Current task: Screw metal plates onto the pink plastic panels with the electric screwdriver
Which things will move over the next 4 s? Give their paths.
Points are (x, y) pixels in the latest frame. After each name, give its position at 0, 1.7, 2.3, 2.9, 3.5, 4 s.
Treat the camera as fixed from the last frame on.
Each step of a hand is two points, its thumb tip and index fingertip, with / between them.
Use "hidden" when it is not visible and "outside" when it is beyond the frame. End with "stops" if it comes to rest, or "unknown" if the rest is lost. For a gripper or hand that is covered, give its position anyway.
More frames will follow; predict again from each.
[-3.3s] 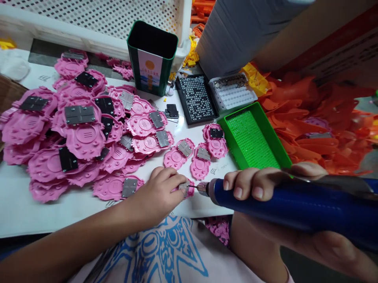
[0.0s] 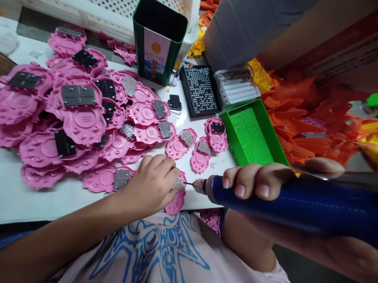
blue electric screwdriver: hidden (355, 147) (347, 39) outside (374, 132) (349, 242)
left hand: (174, 186)/(177, 176) (177, 192)/(177, 174) (177, 188)/(175, 174) (187, 194)/(187, 172) (230, 250)/(242, 210) (173, 194)/(177, 185)

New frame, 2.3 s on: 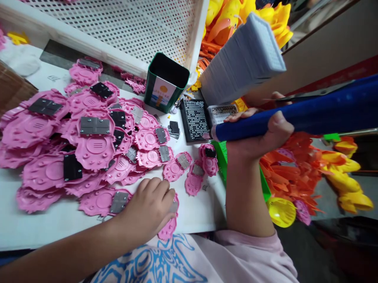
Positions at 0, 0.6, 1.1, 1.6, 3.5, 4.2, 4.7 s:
blue electric screwdriver: (298, 116) (324, 123) (318, 187) (310, 273) hidden (315, 119) (319, 119)
pink plastic panel with grey plate: (169, 215) (173, 213) (168, 221) (172, 223) (172, 219) (172, 206) (179, 209)
left hand: (173, 211)/(172, 196) (184, 219)/(185, 197) (223, 282)/(234, 239) (170, 219)/(175, 209) (168, 211)/(176, 204) (174, 216)/(176, 194) (170, 227)/(190, 216)
right hand: (278, 115)/(273, 97) (298, 121)/(288, 98) unknown

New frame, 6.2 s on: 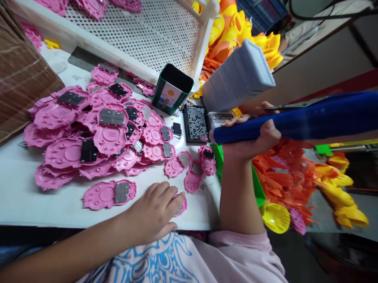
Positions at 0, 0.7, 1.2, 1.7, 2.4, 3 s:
blue electric screwdriver: (297, 123) (269, 215) (259, 214) (253, 220) (301, 197) (335, 180)
pink plastic panel with grey plate: (178, 204) (179, 203) (179, 204) (179, 203) (174, 205) (160, 188)
left hand: (175, 223)/(183, 198) (173, 210)/(184, 190) (175, 210)/(184, 189) (175, 208)/(183, 191) (171, 214)/(179, 199) (157, 191)/(163, 178)
right hand: (269, 122)/(263, 106) (308, 245)/(279, 189) (284, 238)/(263, 189) (267, 245)/(252, 195) unknown

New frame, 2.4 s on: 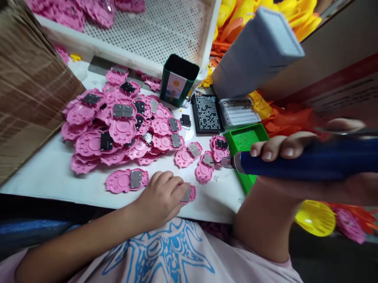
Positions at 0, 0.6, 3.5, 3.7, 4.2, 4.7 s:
blue electric screwdriver: (325, 175) outside outside outside outside outside
pink plastic panel with grey plate: (184, 193) (169, 174) (159, 171) stops
pink plastic panel: hidden hidden outside outside (195, 212) (222, 216)
left hand: (182, 200)/(189, 186) (168, 179)/(172, 167) outside (171, 44)/(152, 32) (170, 210)/(171, 195) (189, 194)/(190, 176)

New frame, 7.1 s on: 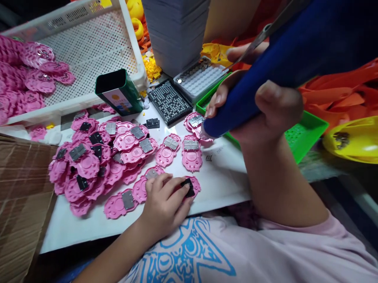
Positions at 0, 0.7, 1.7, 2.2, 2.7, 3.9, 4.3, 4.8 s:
blue electric screwdriver: (283, 67) (244, 96) hidden hidden (244, 101) (243, 107) (241, 108) (238, 106)

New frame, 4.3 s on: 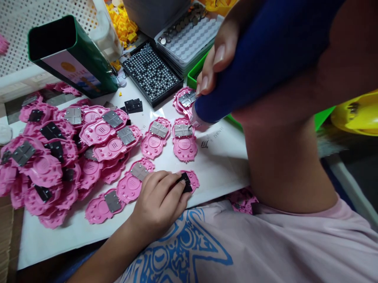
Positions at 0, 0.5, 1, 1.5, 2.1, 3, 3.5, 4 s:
pink plastic panel: (183, 183) (183, 183) (182, 183) (175, 185) (175, 185) (180, 185) (182, 185) (179, 187)
left hand: (185, 190)/(186, 185) (186, 190)/(185, 184) (185, 192)/(185, 184) (181, 191)/(181, 186) (178, 189)/(180, 187) (182, 191)/(183, 188) (181, 192)/(184, 191) (181, 192)/(181, 195)

